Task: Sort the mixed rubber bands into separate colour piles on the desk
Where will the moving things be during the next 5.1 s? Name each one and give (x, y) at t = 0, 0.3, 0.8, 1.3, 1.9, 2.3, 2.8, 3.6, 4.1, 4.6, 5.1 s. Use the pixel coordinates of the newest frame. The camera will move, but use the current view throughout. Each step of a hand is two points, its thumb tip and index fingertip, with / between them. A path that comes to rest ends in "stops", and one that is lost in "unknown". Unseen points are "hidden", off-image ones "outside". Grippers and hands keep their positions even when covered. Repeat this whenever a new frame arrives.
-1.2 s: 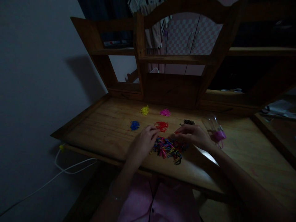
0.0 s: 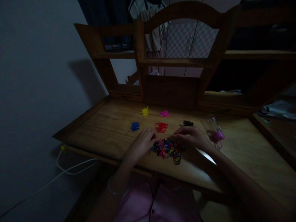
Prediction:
red rubber band: (174, 136) (174, 135) (174, 134) (175, 133) (175, 134) (175, 134) (175, 134) (174, 132) (166, 126) hidden hidden
red rubber band: hidden hidden hidden hidden (164, 137) (163, 137) (163, 136) (157, 125) hidden hidden hidden
left hand: (157, 140)/(157, 139) (154, 135)/(158, 134) (162, 142)/(168, 143) (161, 140)/(166, 142) (162, 141)/(166, 144) (161, 138)/(166, 141) (163, 138)/(166, 137) (154, 126)/(156, 123) (142, 140)/(145, 139) (147, 142)/(151, 140) (146, 140)/(148, 138)
right hand: (176, 136)/(175, 136) (176, 136)/(174, 137) (177, 134)/(175, 136) (177, 134)/(175, 136) (177, 134)/(175, 136) (177, 134)/(175, 136) (177, 134)/(174, 135) (176, 133)/(175, 134) (169, 125)/(166, 121) (188, 141)/(184, 140) (188, 147)/(186, 144)

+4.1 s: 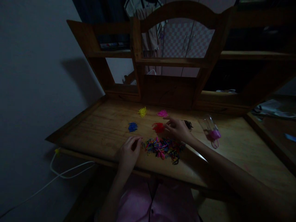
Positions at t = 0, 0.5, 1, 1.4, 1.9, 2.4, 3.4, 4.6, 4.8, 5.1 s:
blue rubber band: hidden hidden hidden hidden hidden (147, 147) (145, 142) (146, 141) (146, 140) (134, 127)
small bunch of blue and pink rubber bands: hidden hidden hidden hidden hidden hidden (167, 138) (171, 135) (174, 134) (174, 134)
left hand: (140, 141)/(143, 139) (145, 142)/(149, 141) (143, 141)/(146, 139) (146, 139)/(149, 138) (146, 146)/(146, 147) (146, 147)/(146, 147) (142, 142)/(144, 141) (144, 143)/(145, 142) (143, 141)/(144, 140) (134, 127)/(133, 126)
right hand: (167, 126)/(164, 121) (185, 140)/(182, 139) (186, 146)/(184, 144) (186, 145)/(184, 145) (181, 145)/(180, 145) (180, 144)/(180, 142) (172, 139)/(169, 139) (173, 137)/(174, 136) (174, 135)/(177, 134) (175, 134)/(178, 134)

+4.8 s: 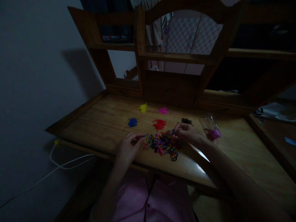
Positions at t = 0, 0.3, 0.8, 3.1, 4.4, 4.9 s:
blue rubber band: (145, 136) (134, 123) hidden hidden hidden hidden
small bunch of blue and pink rubber bands: (174, 131) (174, 132) (151, 122) hidden hidden hidden
left hand: (143, 137)/(143, 136) (134, 123)/(133, 121) (128, 131)/(128, 127) (159, 152)/(162, 149) (136, 125)/(136, 124) (170, 140)/(171, 134)
right hand: (174, 132)/(176, 131) (175, 132)/(177, 132) (152, 121)/(152, 121) (203, 134)/(198, 133) (187, 142)/(186, 141) (179, 139)/(177, 139)

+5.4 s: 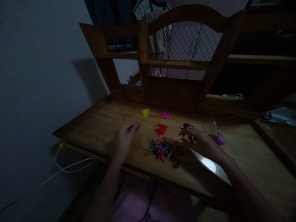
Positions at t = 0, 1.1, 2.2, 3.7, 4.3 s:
left hand: (138, 126)/(138, 125) (175, 171)/(177, 167) (172, 168)/(173, 160) (176, 171)/(179, 166) (172, 167)/(174, 162)
right hand: (184, 140)/(181, 137) (185, 137)/(187, 140) (184, 161)/(179, 162) (201, 121)/(200, 123) (188, 136)/(186, 138)

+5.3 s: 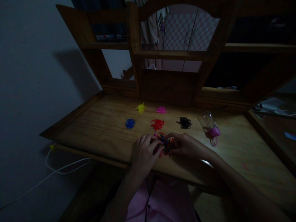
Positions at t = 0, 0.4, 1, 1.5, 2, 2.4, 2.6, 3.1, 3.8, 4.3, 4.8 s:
pink rubber band: hidden (159, 145) (158, 141) (161, 135) (163, 137) (167, 134) (170, 122) (163, 108) hidden hidden hidden
pink rubber band: hidden hidden hidden hidden hidden hidden hidden hidden (159, 153) (159, 152) (151, 147)
left hand: (161, 147)/(162, 143) (159, 144)/(159, 143) (156, 142)/(156, 143) (156, 141)/(155, 142) (160, 139)/(160, 139) (161, 141)/(160, 139) (151, 145)/(153, 145) (151, 146)/(154, 147) (150, 155)/(151, 148) (155, 153)/(157, 152) (149, 148)/(151, 148)
right hand: (171, 153)/(165, 140) (172, 151)/(166, 139) (161, 145)/(158, 141) (165, 136)/(163, 137) (165, 139)/(162, 138) (169, 135)/(167, 134) (171, 123)/(170, 123) (168, 107)/(166, 104) (177, 130)/(172, 127) (170, 137)/(166, 136) (162, 155)/(159, 149)

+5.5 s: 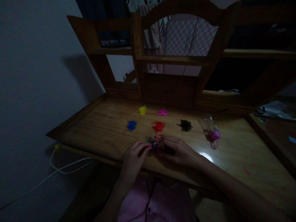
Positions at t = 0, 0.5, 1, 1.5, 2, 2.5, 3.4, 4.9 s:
pink rubber band: (152, 147) (144, 142) (143, 141) (143, 140) (161, 113) hidden hidden hidden
black rubber band: hidden (150, 150) (149, 153) (188, 121) stops
red rubber band: hidden hidden hidden (144, 150) (144, 150) (144, 150) (148, 147) (155, 128)
left hand: (150, 148)/(152, 147) (142, 143)/(143, 142) (142, 142)/(142, 142) (143, 142)/(144, 139) (160, 115)/(161, 113) (141, 125)/(142, 125) (147, 146)/(148, 147) (153, 131)/(155, 130)
right hand: (163, 155)/(159, 150) (159, 162)/(150, 157) (156, 165)/(147, 160) (190, 121)/(187, 121) (190, 122)/(189, 124) (188, 122)/(188, 126) (191, 121)/(192, 126) (190, 121)/(191, 126)

